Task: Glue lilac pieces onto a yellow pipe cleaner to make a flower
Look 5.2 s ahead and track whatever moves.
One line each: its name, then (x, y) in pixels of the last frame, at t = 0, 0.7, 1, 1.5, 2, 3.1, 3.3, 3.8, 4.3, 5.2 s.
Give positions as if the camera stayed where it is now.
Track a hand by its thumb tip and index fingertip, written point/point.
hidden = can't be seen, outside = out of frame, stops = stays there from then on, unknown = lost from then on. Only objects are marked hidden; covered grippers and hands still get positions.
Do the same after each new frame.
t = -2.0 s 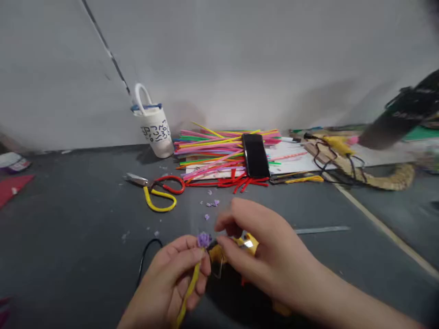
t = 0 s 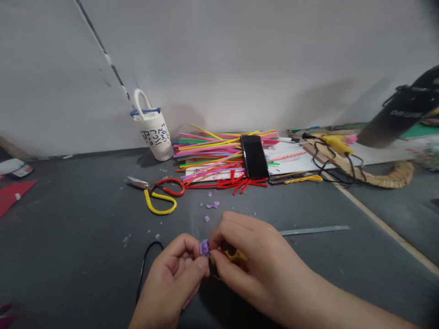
yellow pipe cleaner with lilac flower head: (204, 249) (203, 251) (202, 251) (203, 250) (205, 251) (204, 246) (204, 246) (205, 267) (209, 276) (196, 245)
left hand: (214, 254)/(202, 262) (209, 253)/(200, 265) (202, 248)/(200, 267) (203, 247)/(201, 264) (211, 254)/(201, 264) (209, 249)/(204, 266) (200, 250)/(203, 253) (198, 264)/(202, 266) (207, 270)/(209, 272) (202, 249)/(202, 249)
right hand: (216, 251)/(217, 264) (215, 256)/(215, 262) (219, 248)/(217, 257) (214, 248)/(211, 249) (214, 253)/(209, 250) (216, 247)/(215, 259) (227, 241)/(223, 244) (220, 278)/(193, 260) (219, 276)/(203, 274) (219, 239)/(216, 239)

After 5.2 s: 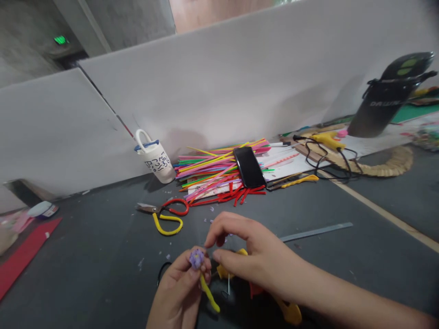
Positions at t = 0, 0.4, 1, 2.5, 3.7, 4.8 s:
yellow pipe cleaner with lilac flower head: (198, 260) (189, 245) (183, 245) (190, 248) (166, 237) (182, 239)
yellow hot glue gun: (257, 284) (252, 272) (250, 249) hidden (244, 234) (237, 280)
left hand: (201, 263)/(204, 264) (191, 252)/(195, 261) (189, 255)/(186, 257) (195, 258)/(192, 258) (172, 248)/(168, 253) (184, 252)/(186, 252)
right hand: (217, 252)/(212, 253) (246, 248)/(259, 260) (255, 258)/(263, 264) unknown

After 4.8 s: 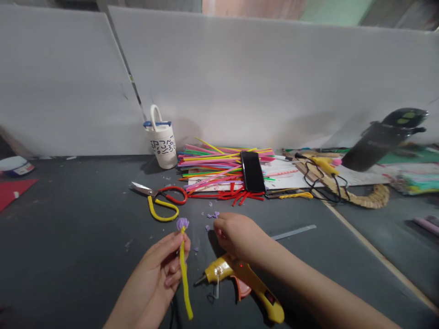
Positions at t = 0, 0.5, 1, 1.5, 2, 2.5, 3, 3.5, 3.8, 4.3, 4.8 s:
yellow pipe cleaner with lilac flower head: (182, 227) (201, 239) (205, 240) (207, 243) (207, 245) stops
small lilac petal piece: hidden (216, 243) (209, 249) (212, 253) (213, 252) (212, 250) hidden hidden hidden hidden hidden
left hand: (182, 239)/(186, 240) (206, 248)/(205, 243) (213, 251)/(208, 243) (213, 254)/(209, 245) (214, 258)/(212, 256) stops
right hand: (225, 236)/(220, 241) (218, 244)/(217, 239) (209, 250)/(213, 252) (213, 255)/(216, 255) (221, 250)/(222, 257) (219, 248)/(219, 257) (221, 248)/(221, 253) (217, 252)/(216, 262) (218, 252)/(213, 259) (223, 250)/(217, 259) (219, 252)/(215, 260)

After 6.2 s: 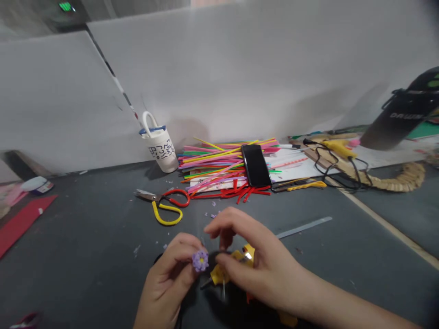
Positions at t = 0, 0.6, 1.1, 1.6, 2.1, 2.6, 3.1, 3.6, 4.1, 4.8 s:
yellow pipe cleaner with lilac flower head: (200, 261) (211, 286) (203, 256) (202, 251) (198, 248) (179, 236) (198, 245) (203, 248) stops
yellow hot glue gun: (246, 258) (246, 258) (246, 258) (246, 258) (243, 264) (242, 257) (279, 239) (284, 282) (278, 282) (279, 284)
left hand: (201, 258)/(205, 267) (213, 279)/(215, 277) (207, 262)/(209, 267) (207, 260)/(209, 261) (195, 248)/(195, 252) (186, 247)/(186, 249) (207, 262)/(201, 271) (212, 262)/(206, 265) stops
right hand: (224, 251)/(208, 240) (223, 289)/(201, 279) (226, 267)/(215, 275) (227, 263)/(209, 266) (252, 262)/(265, 279) (253, 268)/(254, 270) (263, 270)/(256, 270) (261, 290)/(270, 307) (260, 286)/(270, 301) (255, 297)/(258, 299)

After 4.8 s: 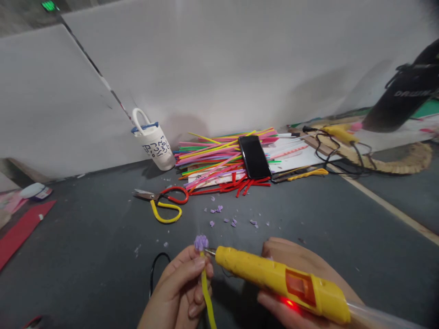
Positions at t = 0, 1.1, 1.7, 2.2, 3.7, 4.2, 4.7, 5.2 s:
yellow pipe cleaner with lilac flower head: (201, 245) (201, 245) (171, 231) (179, 231) (212, 250) (212, 253) stops
yellow hot glue gun: (280, 278) (279, 277) (261, 249) (253, 254) stops
left hand: (210, 260)/(206, 259) (208, 259)/(206, 263) (180, 238)/(186, 253) (188, 243)/(189, 249) (216, 266)/(216, 272) (220, 268)/(214, 274) (219, 270)/(213, 270) (218, 268)/(213, 268)
right hand: (256, 292)/(259, 293) (259, 284)/(269, 299) (263, 271)/(268, 278) (251, 233)/(256, 236) (218, 255)/(218, 261) (217, 253)/(221, 261) (218, 251)/(219, 257) (220, 258)/(223, 270)

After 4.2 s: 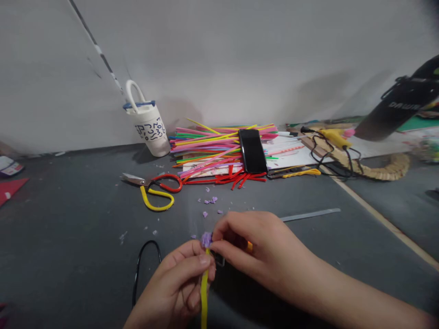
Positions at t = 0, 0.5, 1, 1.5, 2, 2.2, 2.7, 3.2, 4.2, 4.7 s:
left hand: (214, 258)/(206, 264) (213, 260)/(207, 260) (213, 258)/(207, 258) (216, 260)/(205, 264) (209, 252)/(204, 257) (212, 254)/(207, 259) (216, 249)/(207, 263) (216, 251)/(207, 262) (222, 253)/(205, 266) unknown
right hand: (212, 243)/(216, 250) (214, 240)/(215, 246) (218, 247)/(218, 260) (214, 245)/(216, 255) (215, 258)/(212, 263) (214, 258)/(211, 263) (216, 252)/(213, 258) (215, 255)/(214, 260) (220, 249)/(215, 262) (216, 248)/(217, 252)

